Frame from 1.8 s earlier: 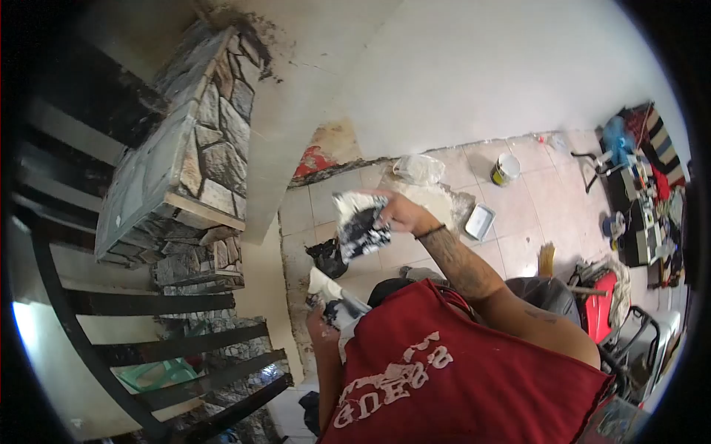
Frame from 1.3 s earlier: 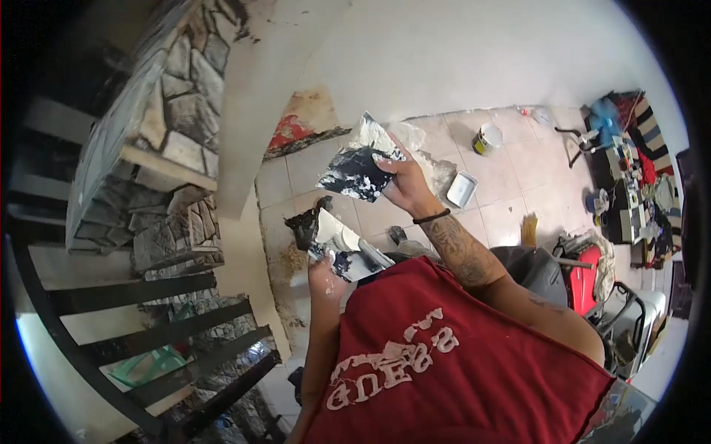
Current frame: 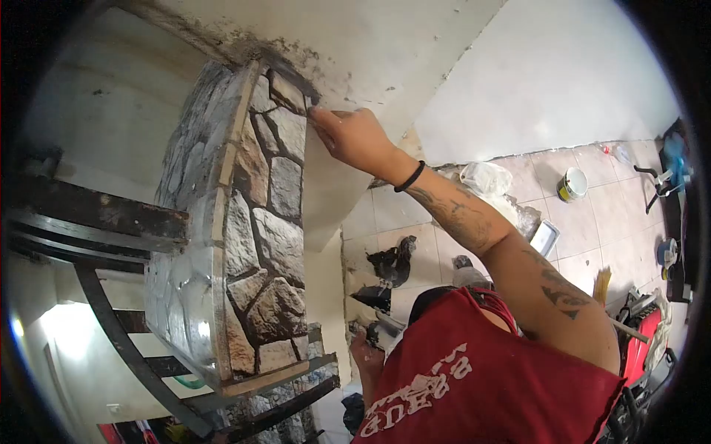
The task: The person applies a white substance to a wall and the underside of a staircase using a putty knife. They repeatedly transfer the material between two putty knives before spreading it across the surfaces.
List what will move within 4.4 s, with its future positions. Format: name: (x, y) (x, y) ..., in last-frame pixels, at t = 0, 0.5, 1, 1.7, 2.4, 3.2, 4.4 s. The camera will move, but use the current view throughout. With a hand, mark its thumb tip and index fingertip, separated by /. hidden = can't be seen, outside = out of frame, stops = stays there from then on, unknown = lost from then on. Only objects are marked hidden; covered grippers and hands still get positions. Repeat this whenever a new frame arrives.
putty knife with dark smeared blade: (372, 295) (396, 278) (382, 297) (382, 304) (371, 312) (357, 312) (369, 300)
putty knife with shiny blade and lump of white putty: (384, 330) (399, 319) (385, 333) (384, 342) (381, 347) (373, 339) (352, 341)
left hand: (366, 330)/(372, 321) (380, 319)/(389, 312) (367, 333)/(371, 322) (368, 341)/(370, 324) (362, 351)/(363, 333) (362, 340)/(360, 331) (346, 337)/(349, 327)
right hand: (322, 129)/(318, 119) (326, 134)/(321, 126) (324, 134)/(322, 131) (415, 274)/(403, 269) (363, 175)/(348, 170) (498, 275)/(502, 274) (370, 302)/(368, 295)

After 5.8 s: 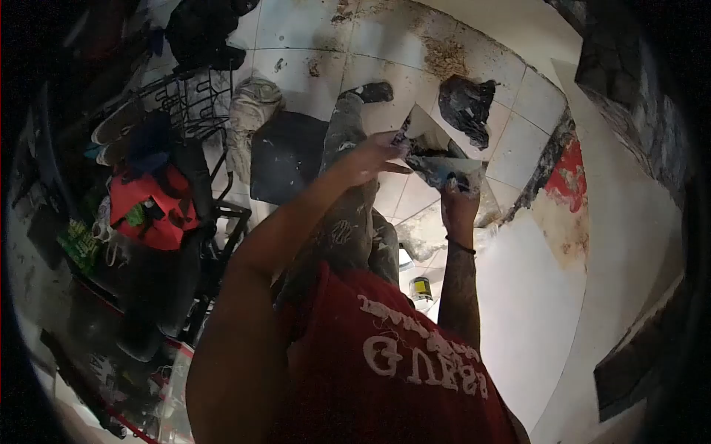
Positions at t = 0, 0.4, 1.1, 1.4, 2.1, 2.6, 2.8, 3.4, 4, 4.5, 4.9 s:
putty knife with dark smeared blade: (447, 175) (490, 208) (526, 232) (461, 251) (398, 280) (474, 270) (488, 253) (460, 261) (478, 227) (469, 234) (486, 254)
putty knife with shiny blade and lump of white putty: (428, 137) (483, 192) (529, 222) (473, 239) (413, 279) (482, 266) (499, 246) (470, 253) (488, 208) (507, 186) (505, 196)
left hand: (403, 153)/(410, 141) (266, 166)/(247, 156) (296, 131)/(289, 113) (337, 93)/(346, 78) (377, 104)/(388, 100) (375, 124)/(382, 117) (388, 126)/(395, 120) (438, 123)/(444, 116) (476, 203)/(486, 202) (517, 168)/(522, 173) (515, 191)/(514, 191)
right hand: (442, 180)/(448, 169) (495, 214)/(497, 198) (511, 234)/(523, 232) (453, 251)/(455, 251) (390, 278)/(395, 277) (467, 270)/(472, 268) (482, 257)/(486, 254) (452, 266)/(454, 265) (471, 230)/(483, 231) (462, 236)/(475, 236) (482, 259)/(494, 265)

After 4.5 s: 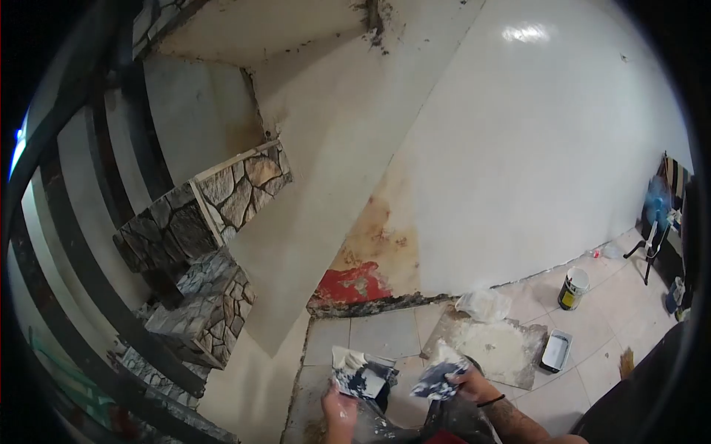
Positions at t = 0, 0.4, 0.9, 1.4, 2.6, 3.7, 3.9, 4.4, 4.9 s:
putty knife with dark smeared blade: (441, 373) (442, 345) (411, 340) (431, 336) (378, 33) (367, 48) (368, 44) (380, 80) (374, 40)
putty knife with shiny blade and lump of white putty: (362, 375) (371, 373) (384, 345) (388, 347) (397, 351) (404, 352) (404, 351) (397, 355) (397, 358)
left hand: (334, 380)/(341, 370) (355, 370)/(363, 366) (370, 342)/(374, 338) (376, 346)/(377, 343) (388, 345)/(391, 340) (397, 346)/(399, 343) (397, 347)/(399, 344) (394, 351)/(395, 347) (390, 354)/(391, 350)
right hand: (447, 379)/(440, 365) (449, 345)/(448, 322) (421, 348)/(402, 333) (446, 341)/(422, 328) (408, 33)/(374, 26) (388, 52)/(364, 40) (390, 48)/(364, 37) (398, 82)/(374, 72) (398, 41)/(361, 34)

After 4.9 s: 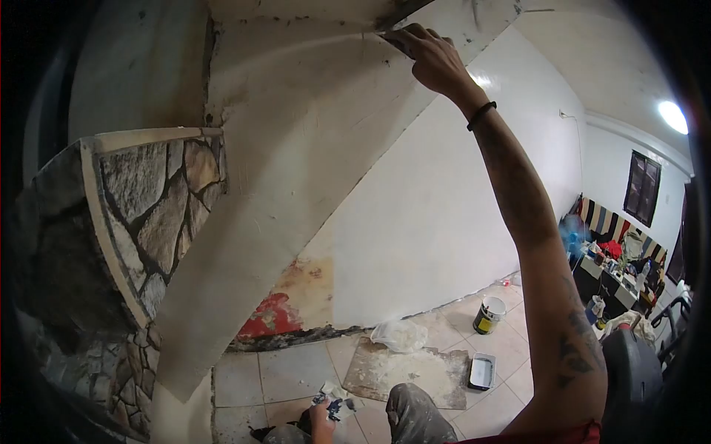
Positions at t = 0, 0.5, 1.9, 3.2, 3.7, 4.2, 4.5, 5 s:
putty knife with dark smeared blade: (398, 42) (377, 46) (403, 303) (356, 403) (360, 415) (432, 182) (414, 54) (385, 51)
putty knife with shiny blade and lump of white putty: (336, 403) (341, 399) (329, 392) (323, 412) (311, 413) (331, 389) stops
left hand: (327, 399)/(326, 394) (333, 396)/(333, 390) (320, 394)/(318, 388) (315, 408)/(315, 404) (300, 409)/(302, 407) (323, 383)/(322, 380) (327, 380)/(327, 377) (331, 383)/(330, 380)
right hand: (423, 54)/(386, 31) (394, 57)/(369, 35) (417, 321)/(407, 277) (376, 404)/(348, 402) (378, 417)/(352, 416) (451, 200)/(431, 172) (436, 69)/(410, 48) (409, 63)/(378, 40)

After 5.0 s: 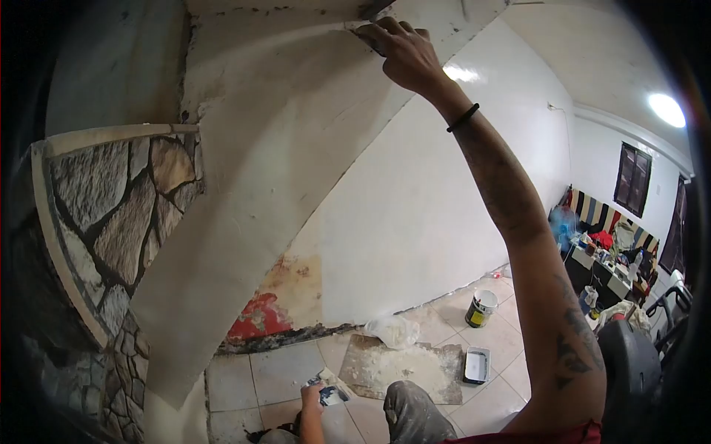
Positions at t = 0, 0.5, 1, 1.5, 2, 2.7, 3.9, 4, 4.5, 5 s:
putty knife with dark smeared blade: (369, 38) (372, 88) (360, 75) (354, 38) (372, 52) (369, 53) (342, 137) (362, 201) (362, 400) (358, 400)
putty knife with shiny blade and lump of white putty: (327, 388) (323, 392) (324, 394) (325, 394) (326, 396) (326, 395) (329, 393) (324, 390) (334, 406) (326, 408)
left hand: (323, 384)/(322, 381) (317, 386)/(318, 384) (319, 386)/(318, 384) (318, 388)/(319, 386) (320, 388)/(320, 387) (319, 389)/(320, 387) (320, 386)/(321, 384) (316, 383)/(316, 381) (323, 404)/(320, 396) (318, 404)/(316, 399)
right hand: (395, 50)/(361, 27) (386, 101)/(364, 78) (381, 86)/(356, 62) (375, 46)/(349, 23) (389, 63)/(363, 40) (387, 67)/(362, 43) (365, 147)/(341, 122) (385, 213)/(359, 187) (386, 404)/(362, 389) (380, 403)/(353, 397)

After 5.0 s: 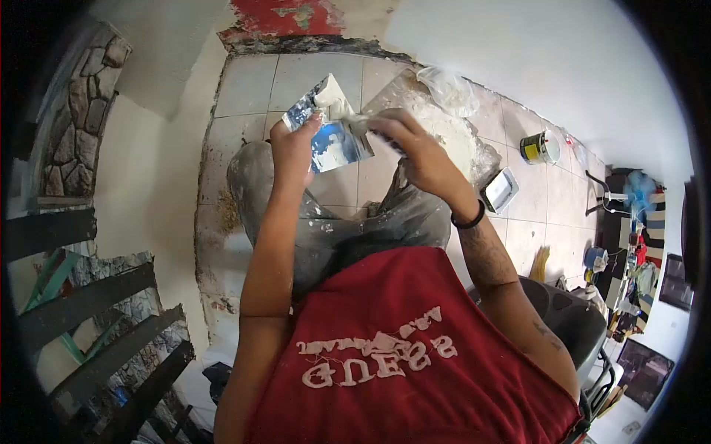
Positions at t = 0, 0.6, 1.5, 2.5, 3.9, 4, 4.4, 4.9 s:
putty knife with dark smeared blade: (377, 133) hidden hidden hidden (375, 156) (374, 133) (353, 121) (480, 33)
putty knife with shiny blade and lump of white putty: (328, 125) (331, 110) (327, 119) (334, 118) (324, 108) (322, 100) (329, 106) (325, 108)
left hand: (319, 116)/(320, 109) (323, 101)/(322, 94) (318, 107)/(320, 100) (326, 107)/(329, 100) (317, 99)/(318, 91) (317, 92)/(320, 84) (323, 98)/(324, 98) (316, 96)/(317, 93)

